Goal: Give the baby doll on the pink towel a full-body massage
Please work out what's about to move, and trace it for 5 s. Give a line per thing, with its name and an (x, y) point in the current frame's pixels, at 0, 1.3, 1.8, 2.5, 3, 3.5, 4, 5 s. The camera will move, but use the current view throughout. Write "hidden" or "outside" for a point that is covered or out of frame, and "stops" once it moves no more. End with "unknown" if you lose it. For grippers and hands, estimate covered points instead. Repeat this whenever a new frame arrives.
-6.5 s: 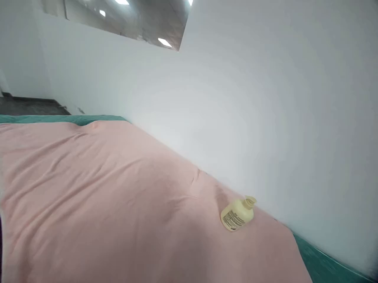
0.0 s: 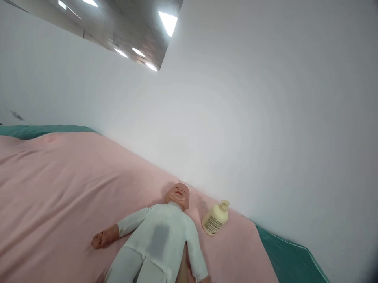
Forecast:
baby doll with white cloth body: hidden (168, 221) (169, 225) (165, 234) stops

